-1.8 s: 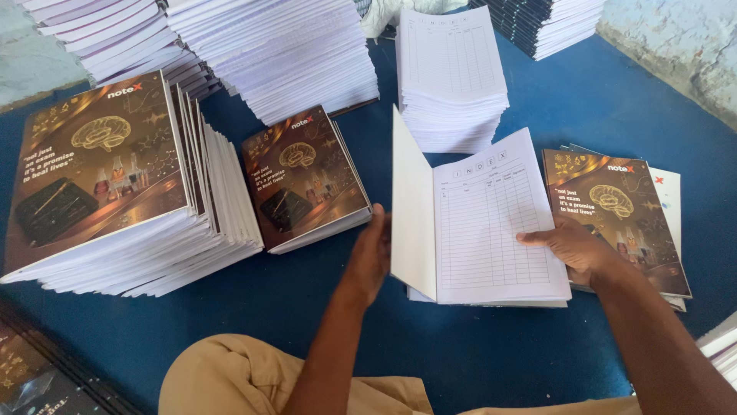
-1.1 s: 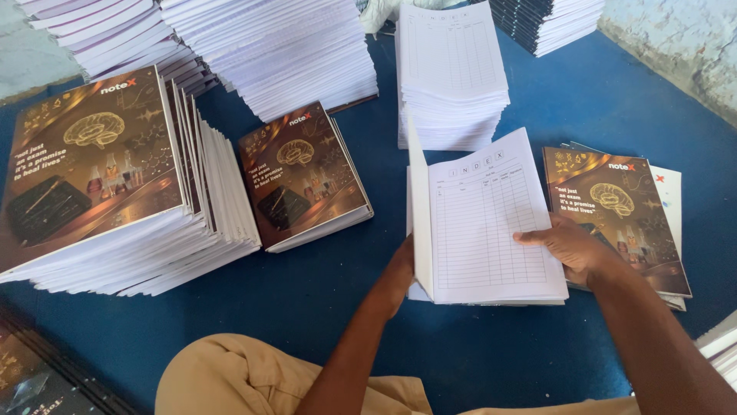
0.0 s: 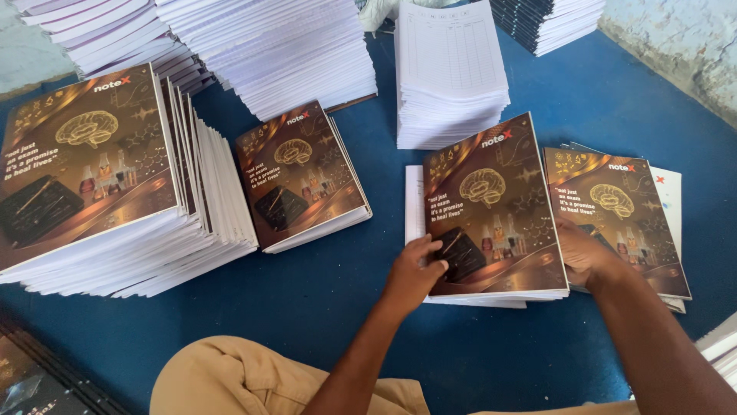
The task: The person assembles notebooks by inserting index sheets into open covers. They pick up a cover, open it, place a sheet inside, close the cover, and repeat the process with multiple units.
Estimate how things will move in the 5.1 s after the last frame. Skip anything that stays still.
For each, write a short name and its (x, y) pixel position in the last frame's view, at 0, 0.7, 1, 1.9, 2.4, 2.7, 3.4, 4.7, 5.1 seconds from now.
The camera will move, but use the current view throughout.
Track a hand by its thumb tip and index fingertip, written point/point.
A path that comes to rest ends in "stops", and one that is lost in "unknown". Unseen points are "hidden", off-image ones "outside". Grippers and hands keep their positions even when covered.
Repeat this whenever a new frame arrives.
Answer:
brown noteX notebook cover: (491, 210) (485, 206) (483, 202) (477, 203) (477, 203) (479, 205) (474, 220) (446, 198) (446, 202)
left hand: (443, 263)/(441, 242) (423, 243)/(425, 228) (431, 240)/(437, 234) (430, 242)/(435, 231) (432, 243)/(436, 230) (434, 245)/(437, 234) (427, 238)/(433, 228) (432, 250)/(441, 247) (436, 258)/(440, 267)
right hand: (526, 231)/(519, 226) (525, 234)/(520, 216) (525, 232)/(519, 217) (559, 185)/(525, 210) (508, 213)/(520, 212) (512, 215)/(525, 197) (508, 221)/(507, 207) (488, 230)/(483, 220) (484, 237)/(479, 225)

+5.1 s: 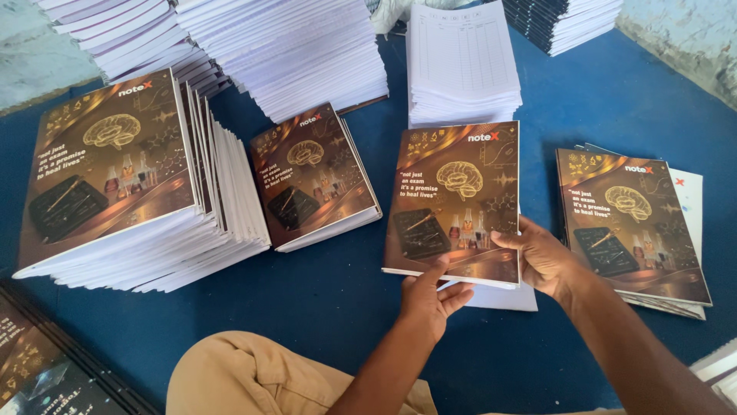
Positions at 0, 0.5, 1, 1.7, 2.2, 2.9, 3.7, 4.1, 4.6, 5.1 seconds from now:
brown noteX notebook cover: (455, 201) (449, 199) (406, 191) (358, 187) (300, 166) (302, 166) (307, 174) stops
left hand: (445, 256)/(449, 265) (442, 256)/(442, 258) (415, 247)/(414, 244) (372, 234)/(369, 226) (318, 211)/(317, 210) (316, 211)/(315, 211) (316, 215)/(315, 221) (317, 220)/(322, 236) (318, 220)/(326, 242) (403, 245)/(403, 246)
right hand: (493, 235)/(488, 223) (492, 230)/(485, 220) (490, 222)/(479, 225) (486, 230)/(480, 229) (480, 240)/(476, 237) (476, 246)/(470, 243) (470, 256)/(469, 250) (471, 261)/(470, 249) (467, 262)/(470, 251) (465, 264)/(469, 253)

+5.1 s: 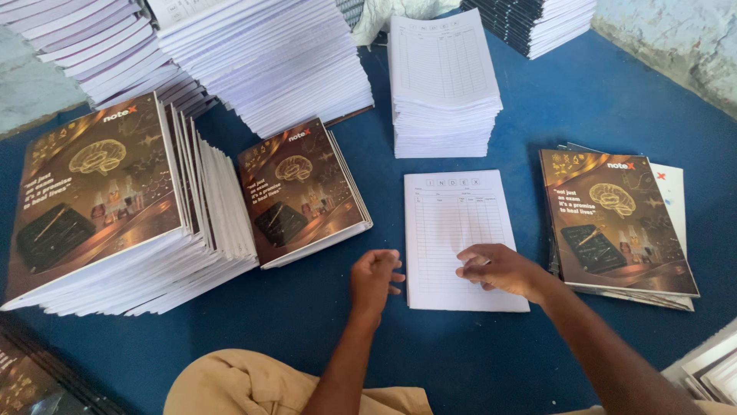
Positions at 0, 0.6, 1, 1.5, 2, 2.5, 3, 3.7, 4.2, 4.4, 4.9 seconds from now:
brown noteX notebook cover: (616, 221) (616, 221) (616, 221) (616, 221) (616, 221) (615, 221) (586, 223) (547, 224) (527, 229) stops
left hand: (395, 255)/(395, 255) (417, 278)/(415, 253) (416, 281)/(414, 258) (417, 280)/(415, 255) (416, 281)/(414, 256) (417, 281)/(416, 257) (419, 277)/(415, 255) (465, 285)/(461, 266) (481, 289)/(479, 272) (477, 286)/(481, 276) (474, 292)/(461, 265)
right hand: (456, 271)/(462, 259) (455, 272)/(460, 259) (471, 251)/(474, 238) (499, 239)/(507, 220) (529, 236)/(577, 204) (538, 251)/(578, 228) (526, 247)/(544, 245) (483, 253)/(503, 242) (466, 260)/(488, 248) (462, 260)/(489, 251) (508, 243)/(528, 253)

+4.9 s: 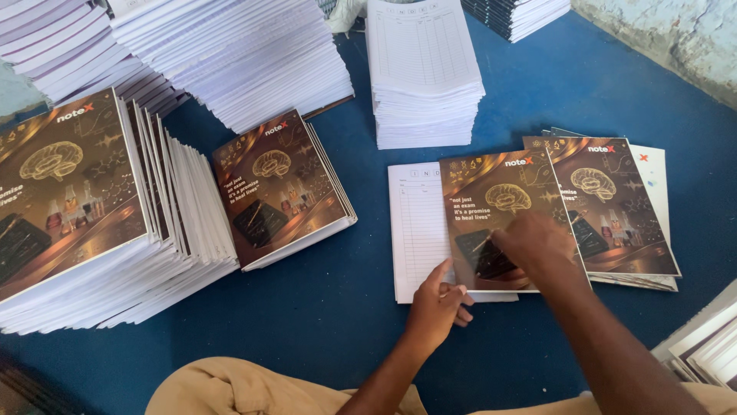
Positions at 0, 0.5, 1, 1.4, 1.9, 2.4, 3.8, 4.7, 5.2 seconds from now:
brown noteX notebook cover: (511, 220) (513, 221) (514, 221) (512, 218) (511, 209) (502, 204) (474, 221) (445, 225) (437, 226)
left hand: (461, 288)/(448, 260) (463, 294)/(448, 261) (465, 297)/(453, 267) (467, 299)/(456, 269) (470, 288)/(465, 267) (470, 280)/(459, 253) (459, 285)/(437, 235) (424, 274)/(425, 268) (418, 271)/(423, 286)
right hand: (494, 236)/(515, 245) (512, 232)/(529, 243) (537, 228)/(564, 249) (546, 221)/(567, 233) (556, 206)/(572, 194) (542, 197)/(554, 180) (460, 192)/(449, 190) (426, 256)/(451, 220) (428, 267)/(453, 231)

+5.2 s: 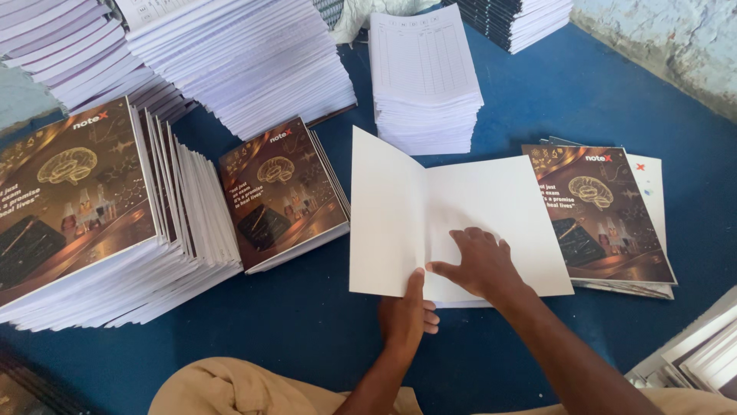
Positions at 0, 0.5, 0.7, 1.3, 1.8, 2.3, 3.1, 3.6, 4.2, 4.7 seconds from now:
left hand: (419, 272)/(425, 288) (427, 276)/(442, 319) (432, 280)/(452, 321) (443, 279)/(439, 265) (432, 301)/(435, 266) (432, 303)/(433, 273) (399, 200)/(398, 196) (364, 126)/(369, 134) (374, 88)/(368, 104) (370, 96)/(360, 99)
right hand: (430, 269)/(455, 234) (435, 274)/(456, 240) (433, 275)/(457, 240) (442, 278)/(458, 242) (439, 284)/(453, 241) (439, 286)/(452, 240) (436, 291)/(448, 244) stops

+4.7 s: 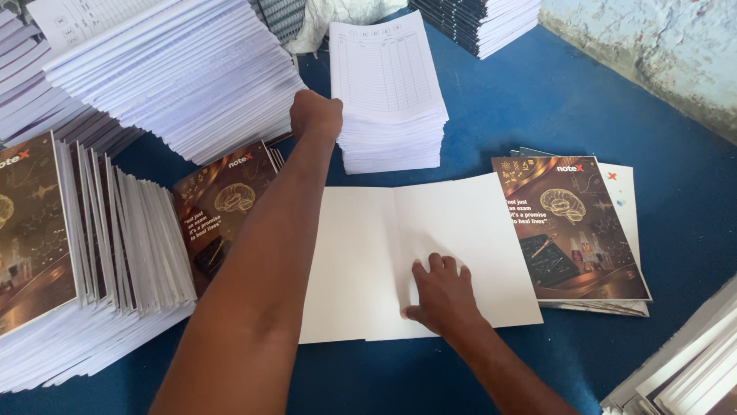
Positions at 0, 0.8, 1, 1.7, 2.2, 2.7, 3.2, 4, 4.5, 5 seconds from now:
white index sheet bundle: (385, 69) (389, 92) (390, 94) (393, 103) (404, 136) (412, 197) (416, 229) (432, 250) (445, 247) (461, 244)
left hand: (335, 106)/(325, 110) (351, 130)/(349, 140) (354, 136)/(352, 143) (372, 146)/(373, 142) (377, 193)/(381, 187) (376, 256)/(381, 248) (381, 286)/(386, 276) (399, 305)/(404, 295) (406, 310)/(416, 298) (400, 305)/(411, 301)
right hand: (407, 317)/(418, 264) (407, 318)/(418, 265) (407, 317)/(418, 264) (407, 317)/(418, 265) (408, 319)/(419, 268) (406, 326)/(418, 264) (438, 271)/(441, 255) (466, 260)/(468, 242) (477, 274)/(482, 251) (495, 271)/(497, 247)

